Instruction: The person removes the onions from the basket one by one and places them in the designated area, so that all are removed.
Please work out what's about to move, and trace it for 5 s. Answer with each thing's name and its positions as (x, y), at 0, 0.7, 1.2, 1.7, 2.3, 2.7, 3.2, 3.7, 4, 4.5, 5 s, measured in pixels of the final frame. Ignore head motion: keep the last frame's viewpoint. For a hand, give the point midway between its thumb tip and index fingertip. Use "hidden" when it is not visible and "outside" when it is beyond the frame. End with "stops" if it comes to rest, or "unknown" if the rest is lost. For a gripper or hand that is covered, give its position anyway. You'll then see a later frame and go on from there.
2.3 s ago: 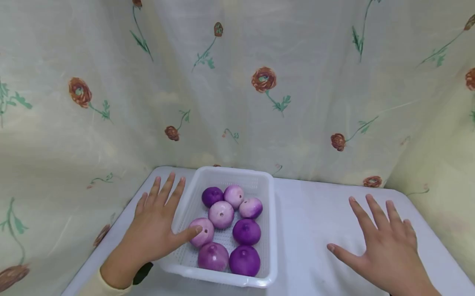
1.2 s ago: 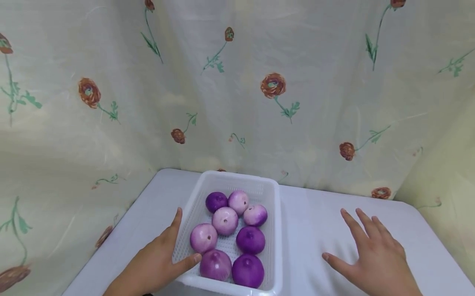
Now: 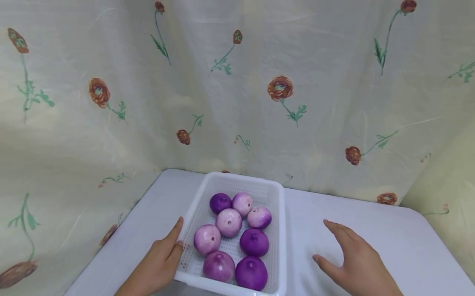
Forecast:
large dark purple onion: (251, 273) (251, 273) (251, 273) (251, 273) (251, 273) (249, 272) (250, 272) (249, 270) (249, 269) (263, 250) (294, 239)
right hand: (319, 233) (282, 227) (260, 242) (260, 262) (254, 267) (250, 260) (253, 269) (257, 269) (252, 266) (267, 241) (298, 231)

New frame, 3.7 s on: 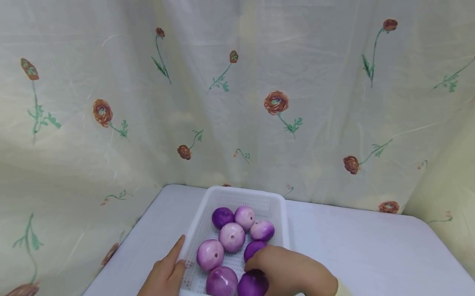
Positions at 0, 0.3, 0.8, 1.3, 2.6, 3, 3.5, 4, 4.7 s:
large dark purple onion: (252, 284) (252, 283) (265, 262) (296, 249) (313, 229) (308, 235) (305, 237) stops
right hand: (261, 282) (255, 280) (269, 253) (300, 241) (313, 222) (308, 228) (306, 231) stops

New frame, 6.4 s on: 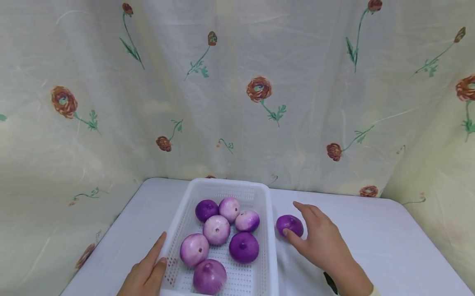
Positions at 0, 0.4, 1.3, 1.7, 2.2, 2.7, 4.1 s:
right hand: (291, 213) (287, 213) (258, 215) (238, 211) (215, 239) (214, 260) (216, 266)

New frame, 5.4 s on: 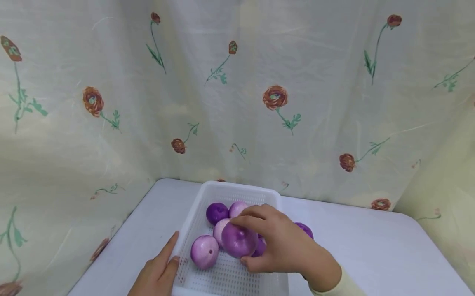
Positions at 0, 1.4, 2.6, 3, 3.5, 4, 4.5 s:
pinkish purple onion: (240, 239) (333, 229) (329, 238) stops
right hand: (243, 235) (331, 221) (326, 231) stops

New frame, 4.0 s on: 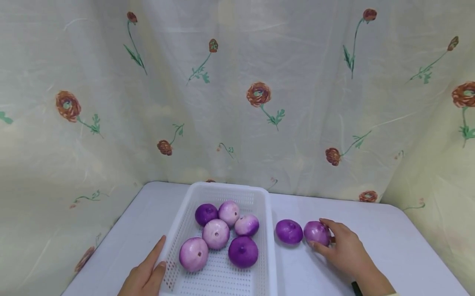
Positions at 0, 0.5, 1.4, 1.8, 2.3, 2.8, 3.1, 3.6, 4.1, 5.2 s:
right hand: (315, 226) (315, 226) (315, 227) (318, 225) (320, 224) (319, 215) (303, 213) (261, 216) (243, 235) (246, 253)

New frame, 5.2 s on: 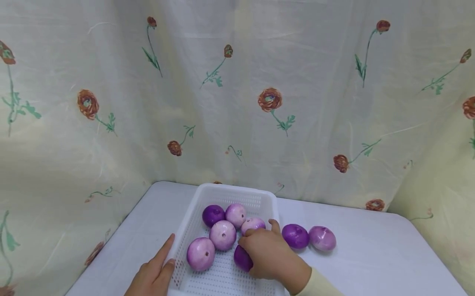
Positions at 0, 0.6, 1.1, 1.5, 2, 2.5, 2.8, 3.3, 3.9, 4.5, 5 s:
dark purple onion: (247, 257) (246, 255) (243, 250) (243, 247) (249, 235) (272, 223) (298, 214) (336, 214) (355, 226) (353, 237) (352, 240)
right hand: (252, 255) (248, 251) (246, 243) (242, 241) (249, 232) (272, 220) (296, 209) (331, 208) (351, 220) (350, 230) (348, 231)

